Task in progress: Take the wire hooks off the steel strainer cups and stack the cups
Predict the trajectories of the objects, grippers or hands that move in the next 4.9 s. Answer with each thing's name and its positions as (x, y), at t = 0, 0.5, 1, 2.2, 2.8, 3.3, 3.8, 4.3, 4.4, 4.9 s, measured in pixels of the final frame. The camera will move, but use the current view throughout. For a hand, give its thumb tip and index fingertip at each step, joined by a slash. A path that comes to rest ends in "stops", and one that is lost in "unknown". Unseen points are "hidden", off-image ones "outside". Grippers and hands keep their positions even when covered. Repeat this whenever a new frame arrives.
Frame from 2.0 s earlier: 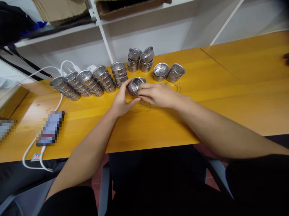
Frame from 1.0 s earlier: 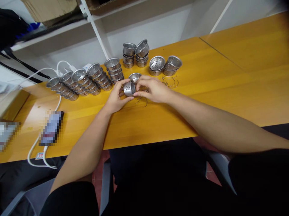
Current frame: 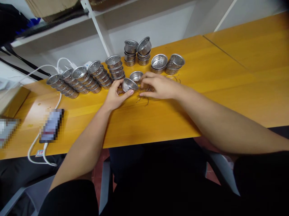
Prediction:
steel strainer cup: (130, 86) (136, 71) (132, 76) (135, 76) stops
steel strainer cup: (159, 62) (159, 62) (159, 62) (157, 64) (154, 60) (129, 85) (129, 88) (130, 89) (130, 91) (128, 91)
left hand: (133, 93)/(127, 81) (131, 92)/(128, 82) (132, 94)/(130, 83) (131, 94)/(129, 84) (131, 93)/(129, 83) (134, 97)/(129, 79) (131, 100)/(129, 82) (134, 100)/(132, 84) (135, 100)/(132, 86) (131, 96)/(129, 86)
right hand: (139, 97)/(140, 91) (141, 77)/(137, 77) (138, 81)/(138, 81) (153, 71)/(154, 73) (147, 68)/(148, 69) (130, 96)/(133, 95) (136, 97)/(137, 94) (135, 98)/(139, 95) (136, 99)/(140, 96) (144, 102)/(147, 97)

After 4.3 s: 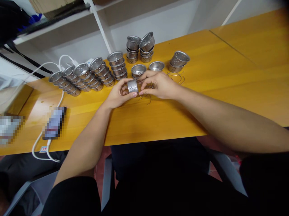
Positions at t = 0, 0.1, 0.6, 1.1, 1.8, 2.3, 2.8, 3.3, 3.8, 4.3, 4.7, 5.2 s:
steel strainer cup: (132, 86) (133, 88) (130, 88) (135, 83) (135, 67) stops
steel strainer cup: (156, 67) (156, 67) (156, 67) (156, 67) hidden hidden (155, 69) (134, 75) (131, 83) (133, 86) (136, 87) (133, 85)
left hand: (136, 97)/(134, 82) (137, 98)/(134, 84) (133, 94)/(131, 84) (136, 94)/(133, 79) (134, 91)/(131, 80) (134, 92)/(131, 81) (134, 92)/(131, 80) (134, 90)/(131, 72) (134, 97)/(132, 75) (138, 97)/(133, 78) (139, 97)/(135, 79) (136, 91)/(130, 80)
right hand: (137, 96)/(141, 93) (138, 97)/(142, 94) (146, 100)/(149, 95) (138, 95)/(134, 93) (136, 74)/(141, 76) (138, 76)/(137, 72) (156, 74)/(155, 76) (137, 89)/(134, 89) (137, 97)/(137, 95) (136, 91)/(143, 88) (138, 91)/(146, 88) (143, 92)/(143, 85)

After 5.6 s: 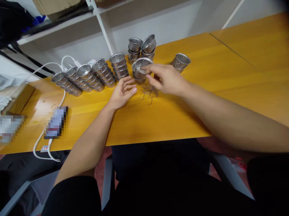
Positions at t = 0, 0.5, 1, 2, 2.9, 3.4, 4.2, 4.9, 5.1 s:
steel strainer cup: (143, 67) (140, 63) (137, 61) (137, 61) (137, 61) (137, 61) (137, 61) (137, 61) hidden
steel strainer cup: (182, 61) (182, 61) (182, 61) (154, 70) (136, 90) (136, 90) (135, 85) (138, 52) (136, 57)
left hand: (135, 92)/(131, 79) (135, 92)/(133, 81) (135, 93)/(133, 82) (139, 96)/(135, 79) (137, 101)/(137, 84) (138, 102)/(136, 84) (137, 94)/(131, 80) (136, 92)/(133, 82) (137, 92)/(134, 82)
right hand: (142, 81)/(140, 79) (138, 72)/(141, 73) (139, 76)/(135, 68) (148, 77)/(160, 76) (140, 97)/(145, 94) (141, 96)/(146, 92) (148, 92)/(151, 89) (133, 68)/(141, 66) (133, 71)/(140, 69)

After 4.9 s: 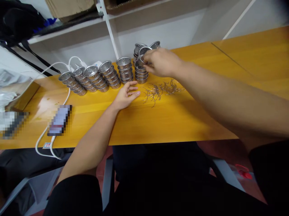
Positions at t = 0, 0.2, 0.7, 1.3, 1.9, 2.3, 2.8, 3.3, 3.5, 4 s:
steel strainer cup: (181, 72) (181, 72) (181, 72) (181, 72) (181, 72) (181, 72) (181, 72) (181, 72) (181, 72) (175, 64)
stack of strainer cups with wide top cup: (155, 46) (155, 46) (155, 46) (152, 53) (154, 55) (155, 56) (193, 51) (205, 49) (204, 52) (204, 52)
right hand: (138, 70)/(146, 69) (137, 74)/(144, 72) (135, 71)/(141, 72) (149, 57)/(145, 45) (151, 63)/(153, 53) (155, 61)/(157, 53) (188, 58)/(196, 50) (195, 48)/(210, 26) (197, 50)/(192, 47) (173, 75)/(171, 76)

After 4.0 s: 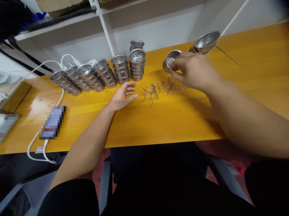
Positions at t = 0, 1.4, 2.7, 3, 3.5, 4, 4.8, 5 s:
steel strainer cup: (172, 62) (133, 89) (150, 102) (143, 93) (140, 88) (152, 74) stops
steel strainer cup: (137, 44) (137, 44) (137, 44) (137, 44) (137, 44) (137, 44) (143, 46) (158, 50)
pile of wire hooks: (159, 90) (159, 90) (160, 93) (158, 96) (156, 99) stops
left hand: (137, 97)/(135, 84) (139, 97)/(132, 84) (151, 113)/(150, 97) (145, 104)/(140, 89) (142, 97)/(137, 81) (139, 96)/(135, 81) (140, 99)/(139, 91) (139, 99)/(138, 91)
right hand: (170, 74)/(168, 74) (145, 92)/(149, 89) (168, 75)/(170, 81) (152, 82)/(150, 85) (146, 95)/(140, 89) (153, 80)/(154, 78) (146, 55)/(146, 53) (158, 58)/(161, 55)

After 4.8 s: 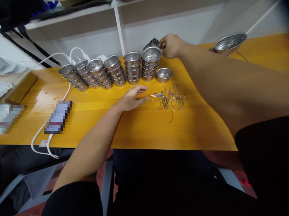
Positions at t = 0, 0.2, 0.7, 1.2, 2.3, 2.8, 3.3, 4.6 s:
steel strainer cup: (156, 44) (172, 49) (183, 65) hidden (185, 67) (160, 74) (143, 89) (163, 66)
stack of small strainer cups: (149, 46) (149, 46) (149, 46) (146, 50) (197, 49) stops
left hand: (148, 99)/(147, 91) (147, 99)/(147, 90) (146, 99)/(145, 90) (147, 100)/(147, 93) (145, 99)/(145, 91) (149, 99)/(147, 78) (147, 102)/(144, 83) (147, 95)/(142, 81)
right hand: (158, 53)/(158, 51) (170, 58)/(174, 54) (173, 58)/(175, 38) (148, 56)/(139, 52) (182, 72)/(184, 73) (159, 86)/(162, 85) (150, 97)/(153, 95) (159, 79)/(153, 80)

